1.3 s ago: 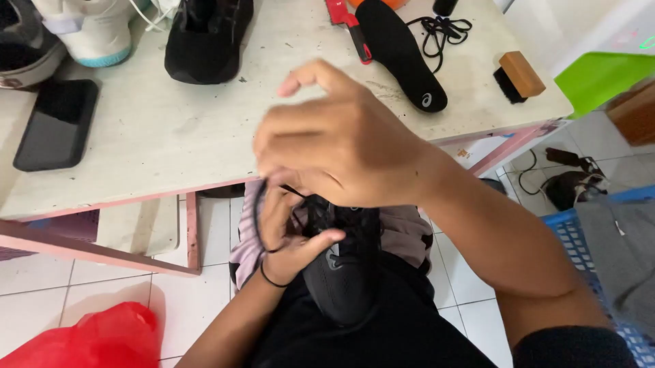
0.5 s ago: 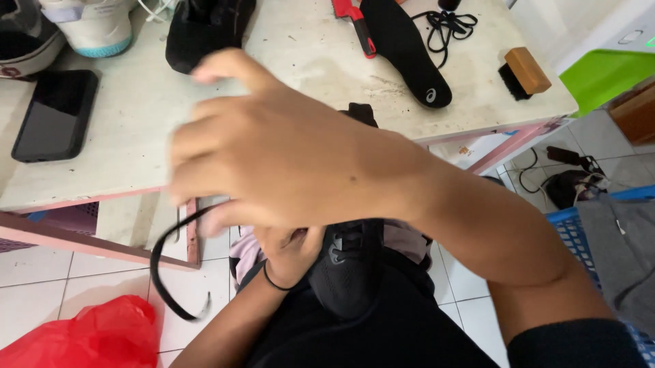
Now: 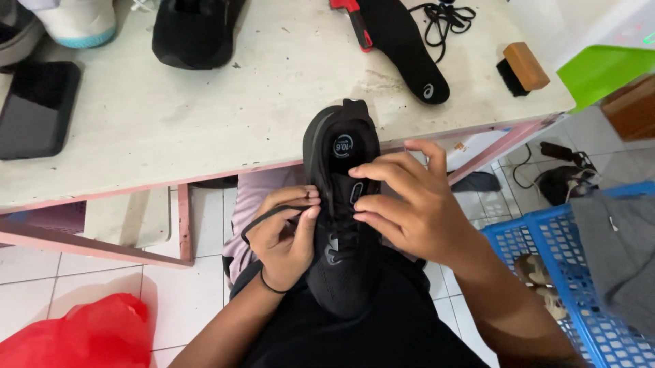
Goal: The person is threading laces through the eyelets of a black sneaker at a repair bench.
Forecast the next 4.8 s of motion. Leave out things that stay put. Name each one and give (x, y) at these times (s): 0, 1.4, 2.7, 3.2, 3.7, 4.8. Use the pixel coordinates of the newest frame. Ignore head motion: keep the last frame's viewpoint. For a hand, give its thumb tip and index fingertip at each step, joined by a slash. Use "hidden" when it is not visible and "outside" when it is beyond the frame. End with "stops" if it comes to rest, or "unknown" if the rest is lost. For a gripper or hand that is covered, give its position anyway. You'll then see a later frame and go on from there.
right hand: (350, 208)/(363, 210) (354, 206)/(364, 213) (370, 214)/(375, 216) (366, 214)/(374, 209) (392, 204)/(395, 203) (363, 210)/(366, 220)

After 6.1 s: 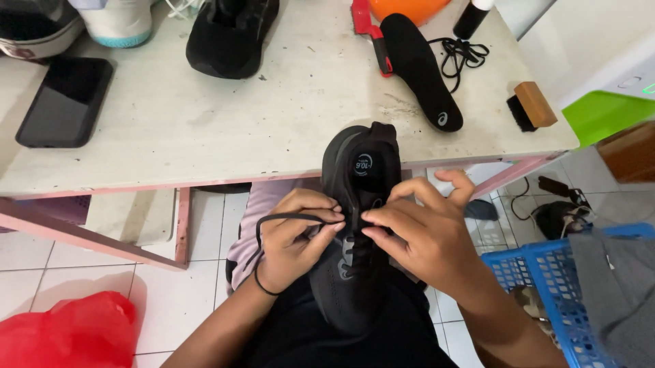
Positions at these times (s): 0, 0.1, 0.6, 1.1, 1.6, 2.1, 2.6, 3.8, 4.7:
black shoelace: (307, 217) (308, 220) (309, 218) (307, 214) (308, 223) (305, 235) (303, 235) (303, 224) (305, 228)
left hand: (344, 220)/(340, 217) (343, 222)/(340, 220) (337, 222)/(337, 232) (341, 213)/(337, 232) (344, 220)/(343, 228) (344, 226)/(338, 226) (339, 217)/(333, 216) (334, 219)/(335, 217) (345, 222)/(337, 223)
right hand: (368, 219)/(367, 219) (368, 221)/(367, 217) (372, 231)/(364, 210) (367, 225)/(361, 207) (360, 228)/(359, 190) (357, 226)/(355, 192) (354, 218)/(355, 180) (352, 223)/(348, 181) (363, 217)/(360, 218)

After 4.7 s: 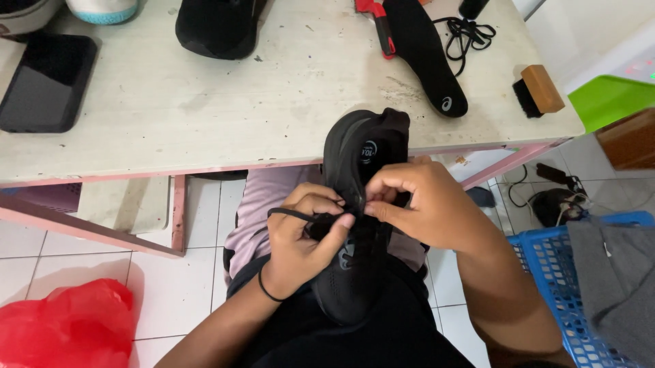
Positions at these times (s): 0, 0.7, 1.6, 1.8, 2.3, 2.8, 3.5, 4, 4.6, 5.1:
black shoelace: (307, 217) (307, 213) (308, 213) (307, 210) (312, 201) (313, 213) (309, 223) (310, 207) (308, 219) (308, 207)
right hand: (368, 205)/(364, 207) (368, 207)/(367, 208) (364, 209)/(360, 208) (362, 206)/(360, 208) (361, 209)/(357, 207) (357, 212)/(364, 215) (366, 208)/(373, 212) (356, 205)/(363, 210) (360, 203)/(355, 206) (362, 206)/(363, 209)

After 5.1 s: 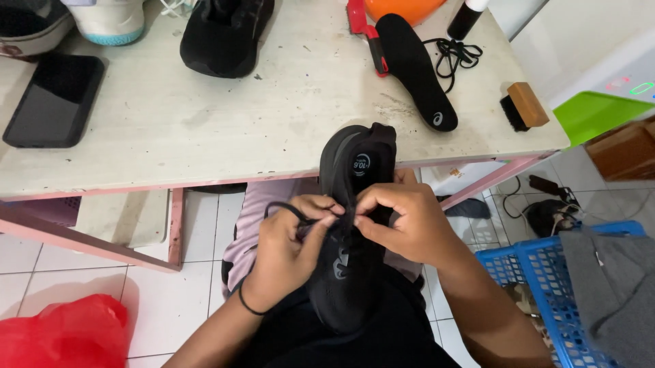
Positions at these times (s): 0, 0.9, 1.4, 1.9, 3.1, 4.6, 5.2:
black shoelace: (305, 219) (308, 214) (309, 211) (295, 232) (296, 246) (308, 249) (366, 251)
left hand: (334, 215)/(330, 218) (361, 212)/(352, 197) (358, 207)/(348, 197) (357, 222)/(363, 195) (327, 252)/(329, 229) (335, 278)/(328, 283) (315, 227)/(324, 206)
right hand: (356, 217)/(358, 220) (368, 215)/(365, 190) (365, 204)/(373, 207) (353, 231)/(366, 221) (383, 223)/(376, 212) (357, 222)/(349, 237) (362, 229)/(369, 233)

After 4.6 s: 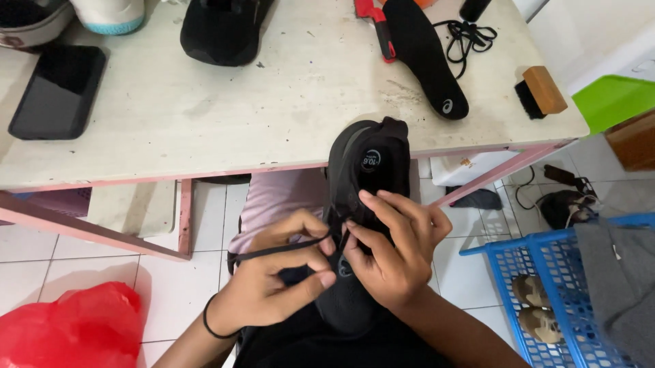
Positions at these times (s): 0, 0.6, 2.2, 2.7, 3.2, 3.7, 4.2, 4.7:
black sneaker: (358, 210) (354, 223) (360, 229) (369, 229) stops
black shoelace: (307, 243) (367, 246) hidden (434, 245) (478, 282) (366, 250) (357, 249) (371, 273)
left hand: (334, 274)/(328, 278) (315, 221)/(324, 199) (362, 226)/(367, 219) (377, 234)/(371, 237) (363, 333)/(339, 319) outside/(236, 336) (216, 249)/(243, 253) (375, 286)/(374, 282)
right hand: (358, 216)/(351, 231) (364, 223)/(371, 227) unknown

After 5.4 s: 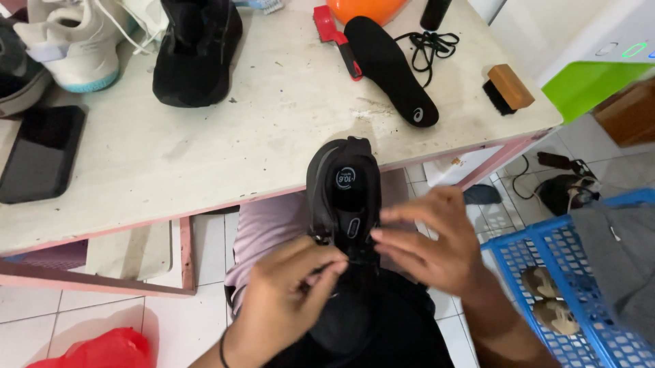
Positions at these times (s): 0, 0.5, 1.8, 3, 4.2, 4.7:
black shoelace: (327, 266) (342, 237) (354, 234) (359, 231) (356, 228) (366, 230)
left hand: (341, 265)/(345, 263) (355, 234)/(358, 233) (361, 233)/(369, 231) (359, 231)/(364, 230) (358, 235)/(358, 236) (365, 236)/(350, 254)
right hand: (374, 244)/(381, 233) (370, 230)/(371, 233) (374, 233)/(370, 229) (364, 241)/(372, 237) (361, 243)/(362, 229) (365, 237)/(369, 220)

